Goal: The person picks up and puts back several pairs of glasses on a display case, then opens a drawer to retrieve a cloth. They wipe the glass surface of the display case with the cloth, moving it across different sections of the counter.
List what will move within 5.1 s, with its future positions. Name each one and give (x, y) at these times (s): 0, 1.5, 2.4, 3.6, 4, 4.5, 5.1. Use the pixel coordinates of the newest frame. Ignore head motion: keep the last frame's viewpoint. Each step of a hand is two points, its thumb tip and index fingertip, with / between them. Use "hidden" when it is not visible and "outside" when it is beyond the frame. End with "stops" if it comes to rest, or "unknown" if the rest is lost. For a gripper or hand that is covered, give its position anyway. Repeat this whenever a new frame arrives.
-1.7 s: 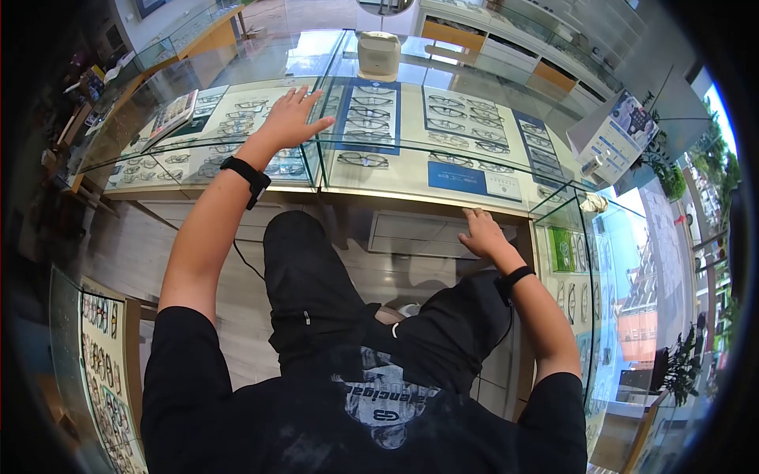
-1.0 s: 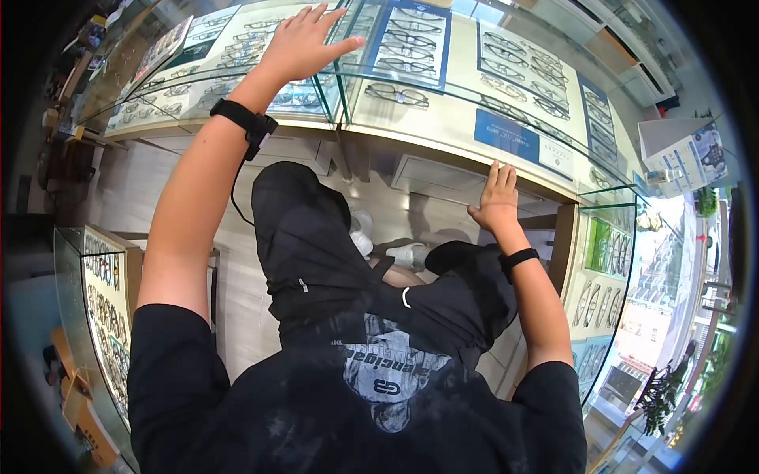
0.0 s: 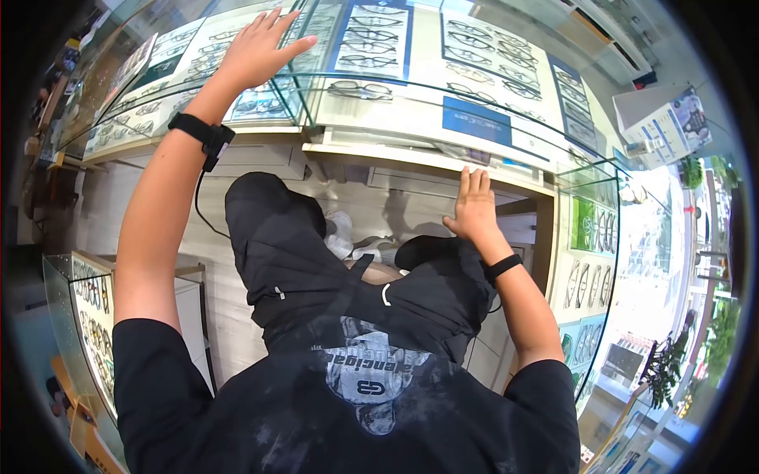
wood-fronted display case drawer: (433, 158) (429, 212) (430, 222) (430, 222) (430, 222) (462, 226) (443, 165)
right hand: (447, 217)/(469, 167) (436, 312)/(464, 256) (437, 313)/(463, 258) (704, 119)/(703, 145) (682, 122)/(681, 145) (639, 212)/(644, 196) (620, 197)/(631, 195)

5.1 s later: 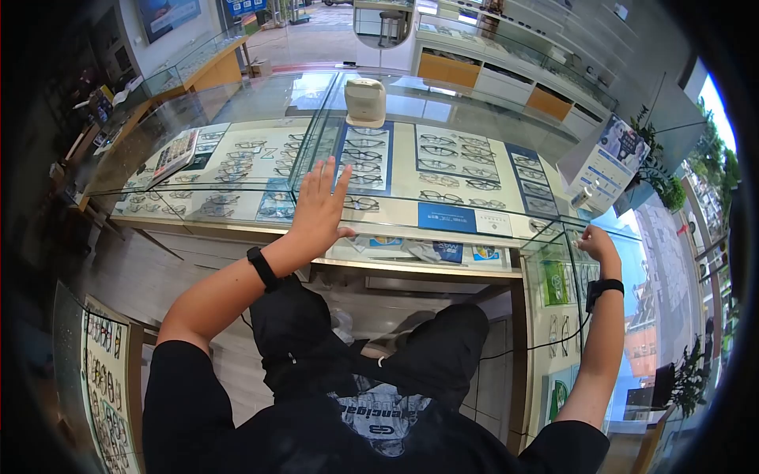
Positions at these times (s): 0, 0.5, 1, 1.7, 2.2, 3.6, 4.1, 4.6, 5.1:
cream cleaning cloth: (585, 238) (583, 234) (582, 234) (580, 234) (582, 233) (449, 164) (377, 142) (358, 144) (357, 146)
white lucky cat figurine: (365, 102) (365, 102) (365, 102) (369, 106) (277, 106) (262, 117) stops
left hand: (350, 232)/(350, 168) (356, 205)/(357, 148) (391, 137)/(359, 84) (382, 94)/(343, 60) (290, 91)/(250, 66) (436, 141)/(447, 153) (386, 148)/(386, 144) (354, 141)/(351, 139) (357, 139)/(349, 146)
right hand: (574, 245)/(584, 239) (578, 244)/(587, 239) (580, 242)/(586, 239) (579, 240)/(584, 238) (577, 238)/(586, 237) (466, 190)/(474, 184) (527, 158)/(532, 146) (600, 133)/(623, 115) (608, 131)/(627, 127)

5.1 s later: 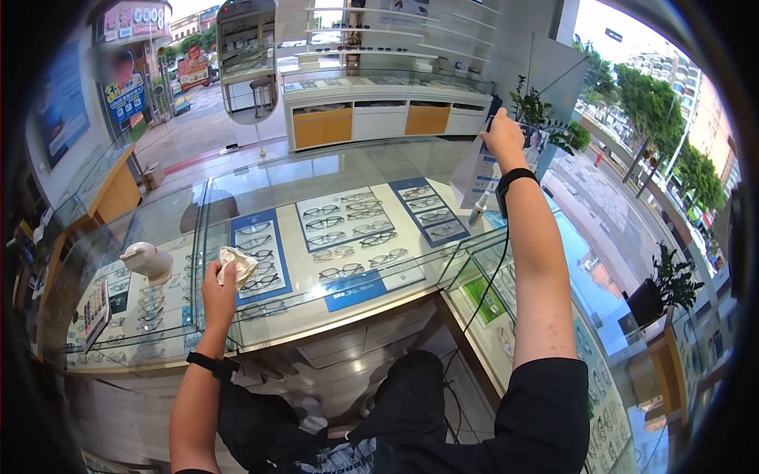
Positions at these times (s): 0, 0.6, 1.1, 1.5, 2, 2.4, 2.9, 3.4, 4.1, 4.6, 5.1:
cream cleaning cloth: (236, 265) (239, 269) (233, 272) (232, 275) (233, 277) (234, 275) (233, 276) (234, 278) (228, 276) (223, 277) (210, 281)
folded cardboard advertising stand: (496, 164) (563, 191) (606, 269) (601, 282) stops
small spray bottle: (478, 210) (478, 210) (478, 210) (478, 210) (479, 207) (490, 201) (509, 239) stops
left hand: (231, 263)/(228, 270) (227, 267)/(228, 268) (227, 272)/(222, 261) (227, 275)/(221, 261) (231, 275)/(227, 269) (231, 273)/(227, 269) (231, 275)/(227, 268) (232, 276)/(228, 270) (223, 270)/(225, 266) (218, 269)/(223, 264) (205, 270)/(202, 262)
right hand: (481, 135)/(501, 120) (567, 164)/(586, 153) (617, 240)/(634, 222) (608, 239)/(630, 222) (461, 220)/(478, 194) (470, 214)/(485, 191) (494, 246)/(508, 224) (502, 251)/(515, 229) (364, 342)/(359, 318) (358, 348)/(351, 320) (365, 366)/(360, 337)

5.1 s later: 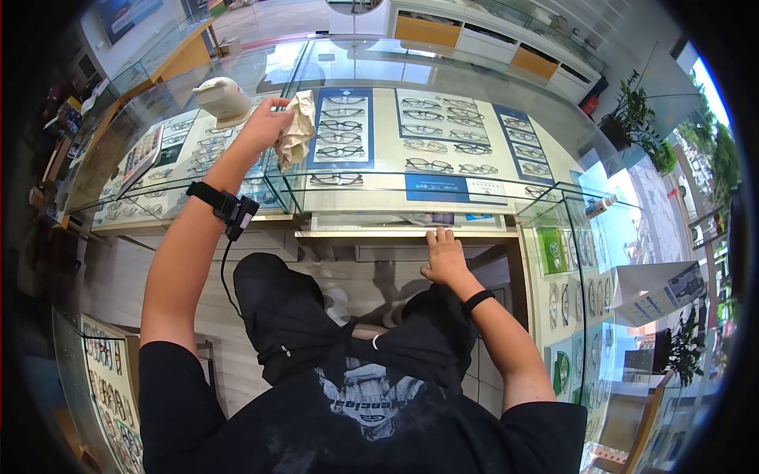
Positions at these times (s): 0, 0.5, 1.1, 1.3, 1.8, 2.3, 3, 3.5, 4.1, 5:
wood-fronted display case drawer: (408, 226) (410, 246) (408, 259) (408, 259) (408, 259) (408, 259) (408, 259) (408, 259) (406, 254) (390, 210)
cream cleaning cloth: (296, 128) (311, 123) (310, 124) (311, 125) (310, 124) (306, 122) (311, 120) (311, 119) (306, 116) (230, 126)
left hand: (296, 114)/(292, 107) (305, 139)/(303, 115) (309, 146)/(304, 121) (308, 146)/(303, 121) (308, 145)/(302, 121) (304, 143)/(300, 119) (308, 142)/(304, 117) (307, 139)/(304, 116) (298, 133)/(298, 115) (233, 124)/(231, 103)
right hand: (424, 269)/(431, 236) (429, 314)/(435, 274) (437, 345)/(440, 319) (445, 343)/(444, 317) (518, 48)/(521, 41) (331, 188)/(331, 179) (387, 152)/(392, 148) (389, 204)/(394, 201) (472, 279)/(458, 273) (472, 217)/(472, 150)

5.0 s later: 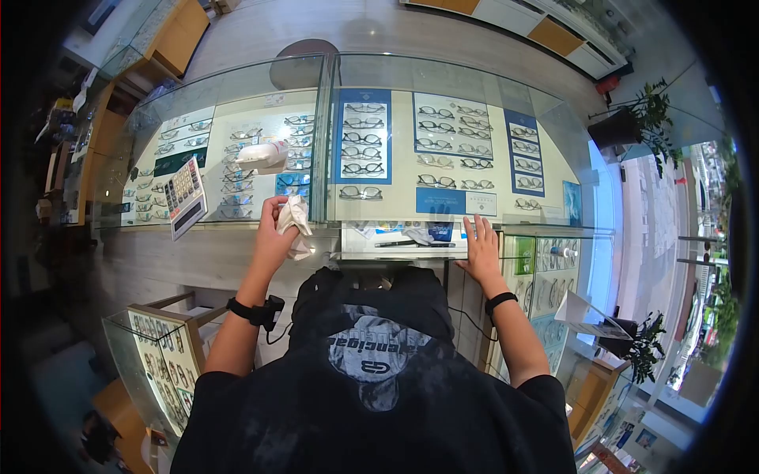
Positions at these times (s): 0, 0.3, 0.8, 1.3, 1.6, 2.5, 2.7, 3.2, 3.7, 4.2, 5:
wood-fronted display case drawer: (403, 242) (413, 230) (444, 230) (431, 225) (431, 225) (431, 225) (431, 225) (431, 225) (431, 225) hidden hidden
cream cleaning cloth: (295, 225) (326, 211) (439, 173) (444, 154) (446, 150) (427, 156) (425, 165) (429, 153) (426, 119) (404, 166) (397, 167)
left hand: (297, 223)/(288, 200) (323, 199)/(327, 183) (442, 156)/(444, 151) (429, 135)/(440, 136) (433, 131)/(431, 138) (388, 129)/(384, 129) (382, 145)/(371, 136) (385, 144)/(384, 123) (375, 131)/(381, 105) (384, 198)/(385, 169) (350, 203)/(336, 161)
right hand: (458, 261)/(467, 218) (460, 241)/(470, 206) (480, 233)/(473, 208) (477, 232)/(472, 210) (466, 181)/(463, 180) (469, 156)/(471, 143) (467, 157)/(470, 142) (467, 133)/(466, 114) (474, 137)/(469, 119) (439, 197)/(442, 180) (370, 176)/(376, 141)

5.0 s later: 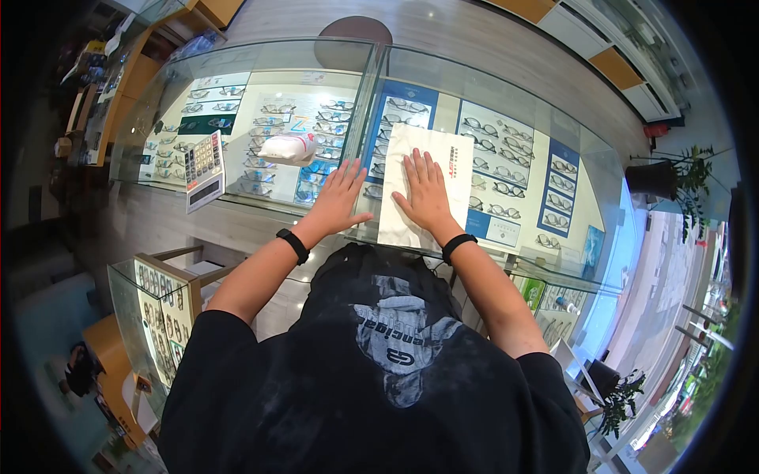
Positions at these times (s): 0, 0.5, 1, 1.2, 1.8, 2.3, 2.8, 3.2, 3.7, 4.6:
cream cleaning cloth: (427, 190) (407, 189) (387, 182) (389, 176) (392, 154) (393, 144) (392, 142) hidden hidden hidden
left hand: (370, 216)/(364, 169) (322, 219)/(291, 179) (327, 221)/(291, 182) unknown
right hand: (397, 193)/(411, 157) (374, 200)/(391, 165) (352, 196)/(372, 159) (353, 190)/(373, 153) (360, 152)/(384, 117) (362, 137)/(386, 102) (360, 140)/(381, 103) unknown

